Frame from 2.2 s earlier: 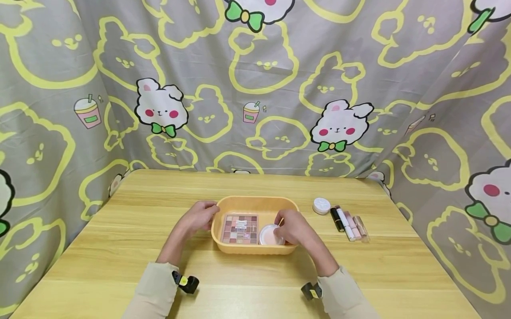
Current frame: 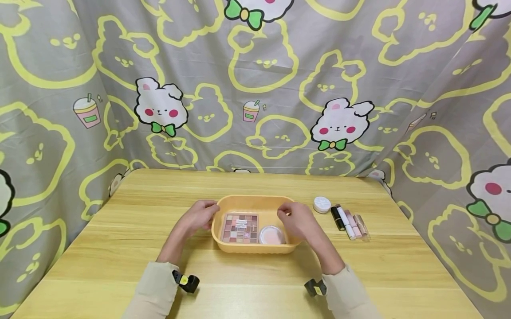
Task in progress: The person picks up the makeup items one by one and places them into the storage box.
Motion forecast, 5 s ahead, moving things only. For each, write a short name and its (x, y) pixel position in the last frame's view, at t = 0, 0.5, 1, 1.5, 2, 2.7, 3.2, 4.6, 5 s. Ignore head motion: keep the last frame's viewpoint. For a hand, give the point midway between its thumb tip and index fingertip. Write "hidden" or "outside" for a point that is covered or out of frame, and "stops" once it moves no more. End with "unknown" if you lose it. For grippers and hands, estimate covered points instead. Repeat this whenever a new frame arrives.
small round white cosmetic jar: (322, 205) (322, 205) (322, 205) (322, 205) (320, 203) (320, 209) hidden (321, 216) (320, 212)
right hand: (278, 214) (296, 197) (311, 193) (317, 199) (317, 211) (317, 216) (317, 221) (322, 218) (321, 213)

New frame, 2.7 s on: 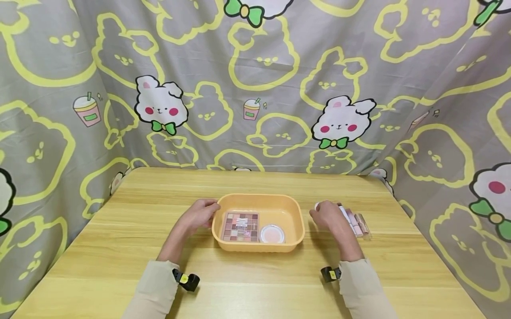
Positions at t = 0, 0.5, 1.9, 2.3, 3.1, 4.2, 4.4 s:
small round white cosmetic jar: (321, 208) hidden (321, 215) (321, 211) (314, 199) (293, 198) (288, 200)
right hand: (318, 215) (318, 220) (323, 217) (322, 211) (314, 198) (293, 197) (288, 199)

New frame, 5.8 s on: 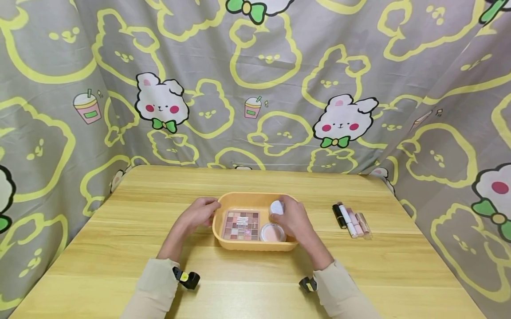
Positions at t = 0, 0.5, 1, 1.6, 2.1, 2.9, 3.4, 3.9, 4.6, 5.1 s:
small round white cosmetic jar: (278, 209) (277, 210) (276, 212) (276, 213) (275, 212) (270, 213) stops
right hand: (275, 210) (275, 212) (274, 214) (274, 213) (276, 218) (273, 220) (269, 221) (269, 219) (285, 199) (304, 191)

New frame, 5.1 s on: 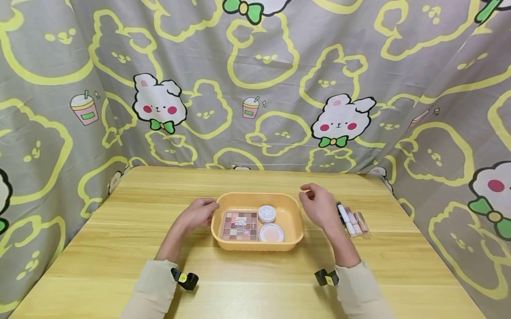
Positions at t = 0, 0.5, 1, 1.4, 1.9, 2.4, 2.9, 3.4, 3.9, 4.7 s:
right hand: (302, 191) (317, 188) (329, 196) (336, 200) (338, 207) (340, 210) stops

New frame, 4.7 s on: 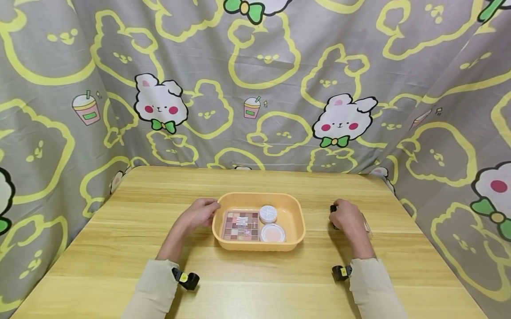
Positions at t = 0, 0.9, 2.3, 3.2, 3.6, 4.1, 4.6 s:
black lipstick tube: (335, 216) (332, 209) (308, 201) (293, 201) (289, 204) (284, 207) (283, 208)
right hand: (338, 211) (334, 204) (310, 194) (293, 196) (289, 198) (284, 203) (283, 206)

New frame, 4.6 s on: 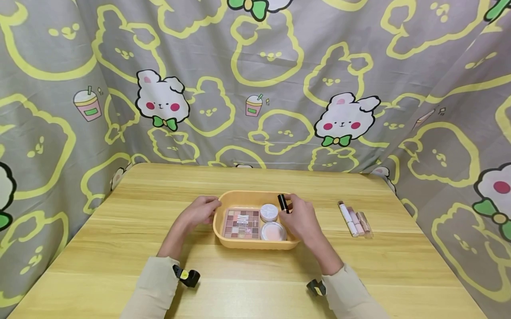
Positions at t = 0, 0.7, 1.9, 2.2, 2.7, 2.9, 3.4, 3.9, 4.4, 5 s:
right hand: (284, 205) (284, 217) (283, 219) (285, 221) (284, 225) (283, 224) (281, 215) (294, 198) (309, 191) (320, 188)

